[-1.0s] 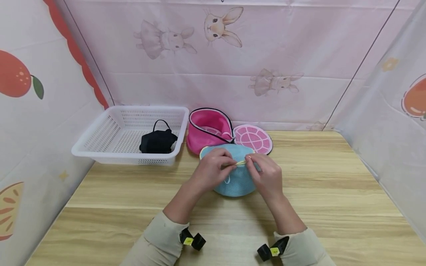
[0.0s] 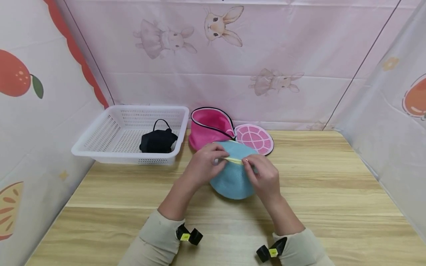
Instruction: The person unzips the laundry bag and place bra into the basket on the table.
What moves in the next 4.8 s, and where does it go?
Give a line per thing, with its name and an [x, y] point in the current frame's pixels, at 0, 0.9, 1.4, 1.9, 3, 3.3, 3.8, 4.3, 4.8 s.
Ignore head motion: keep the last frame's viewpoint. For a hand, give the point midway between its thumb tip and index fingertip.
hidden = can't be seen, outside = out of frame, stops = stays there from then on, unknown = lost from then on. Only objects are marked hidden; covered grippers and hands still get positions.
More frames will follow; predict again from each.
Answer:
left hand: [226, 159] [234, 166] [233, 165] [226, 162] [238, 164] [237, 162] [233, 161] [228, 158] [224, 155]
right hand: [240, 160] [234, 164] [237, 161] [245, 157] [239, 160] [237, 161] [239, 159] [247, 155] [252, 153]

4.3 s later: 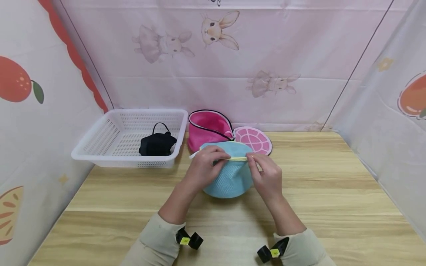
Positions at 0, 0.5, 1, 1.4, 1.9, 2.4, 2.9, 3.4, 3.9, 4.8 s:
left hand: [226, 159] [222, 156] [231, 162] [235, 164] [233, 163] [227, 157] [219, 153] [236, 162] [237, 162] [228, 157]
right hand: [245, 156] [249, 154] [242, 157] [234, 161] [240, 159] [250, 154] [250, 154] [240, 158] [235, 161] [247, 154]

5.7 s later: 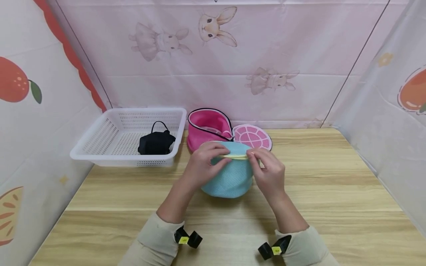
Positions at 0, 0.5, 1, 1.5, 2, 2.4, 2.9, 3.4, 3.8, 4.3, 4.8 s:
left hand: [227, 156] [237, 163] [232, 161] [227, 157] [223, 154] [227, 156] [237, 163] [235, 161] [234, 161] stops
right hand: [245, 153] [236, 159] [240, 156] [245, 154] [249, 152] [244, 155] [237, 159] [234, 160] [232, 158] [233, 158] [238, 156]

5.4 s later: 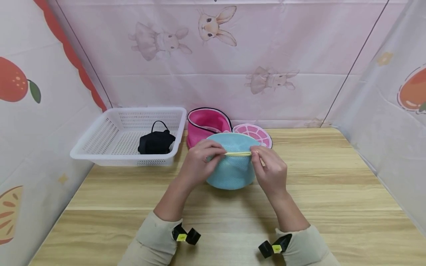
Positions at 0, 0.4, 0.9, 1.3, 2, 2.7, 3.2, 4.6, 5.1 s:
left hand: [223, 154] [222, 154] [236, 162] [234, 161] [231, 161] [227, 157] [231, 159] [237, 163] [229, 162]
right hand: [249, 151] [246, 152] [238, 156] [233, 158] [239, 156] [247, 152] [242, 154] [241, 154] [254, 147]

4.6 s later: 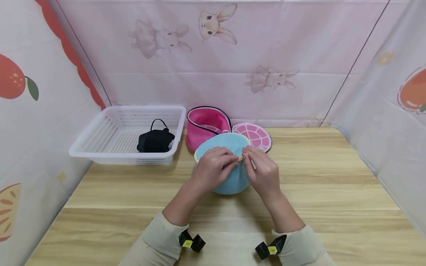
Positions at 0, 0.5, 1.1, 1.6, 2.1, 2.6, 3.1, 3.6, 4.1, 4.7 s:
light blue mesh laundry bag: [226, 163] [231, 160] [231, 160] [232, 160] [231, 160] [230, 161] [234, 164] [233, 164] [234, 161] [234, 160]
left hand: [236, 162] [229, 161] [219, 160] [219, 164] [220, 160] [222, 150] [228, 159] [232, 176] [224, 166] [222, 167]
right hand: [241, 153] [254, 146] [246, 153] [236, 163] [234, 160] [245, 149] [263, 142] [277, 141] [283, 145] [283, 146]

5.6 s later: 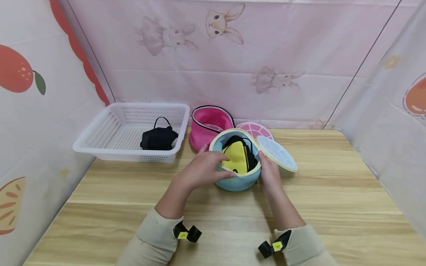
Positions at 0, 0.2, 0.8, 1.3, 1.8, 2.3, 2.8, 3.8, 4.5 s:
yellow and black bra: [238, 155] [238, 155] [244, 159] [243, 161] [244, 163] [244, 163] [244, 163] [245, 165] [248, 161]
left hand: [230, 167] [234, 159] [244, 161] [242, 172] [244, 162] [241, 173] [244, 175] [242, 180] [243, 163]
right hand: [255, 151] [254, 152] [255, 158] [256, 157] [259, 155] [259, 157] [261, 156] stops

